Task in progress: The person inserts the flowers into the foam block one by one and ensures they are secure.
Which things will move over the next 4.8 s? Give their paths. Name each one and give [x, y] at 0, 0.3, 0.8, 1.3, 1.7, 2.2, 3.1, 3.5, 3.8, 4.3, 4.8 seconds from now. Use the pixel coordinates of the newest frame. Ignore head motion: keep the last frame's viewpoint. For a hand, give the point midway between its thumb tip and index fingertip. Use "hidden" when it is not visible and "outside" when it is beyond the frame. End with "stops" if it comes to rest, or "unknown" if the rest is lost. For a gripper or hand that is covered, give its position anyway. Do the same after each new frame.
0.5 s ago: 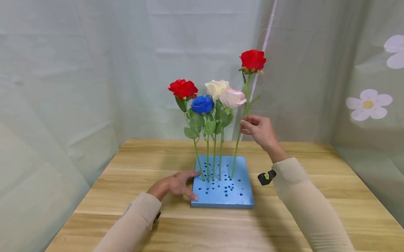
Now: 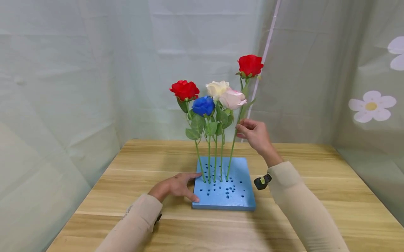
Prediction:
red rose with long green stem: [244, 106] [240, 110] [242, 112] [242, 111] [244, 111] [243, 111] [252, 105] [255, 102] [258, 104] [257, 109] [256, 108]
right hand: [230, 127] [228, 131] [228, 136] [228, 136] [229, 136] [227, 138] [235, 134] [240, 132] [243, 134] [242, 139] [240, 141]

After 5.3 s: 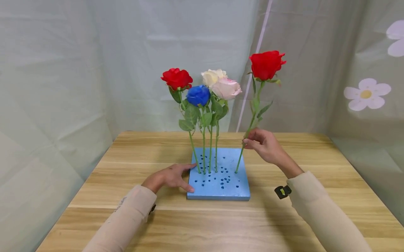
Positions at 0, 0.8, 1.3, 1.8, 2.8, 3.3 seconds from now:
red rose with long green stem: [256, 104] [258, 97] [251, 97] [250, 97] [245, 101] [245, 103]
right hand: [238, 142] [234, 136] [232, 135] [232, 135] [227, 139] [227, 141]

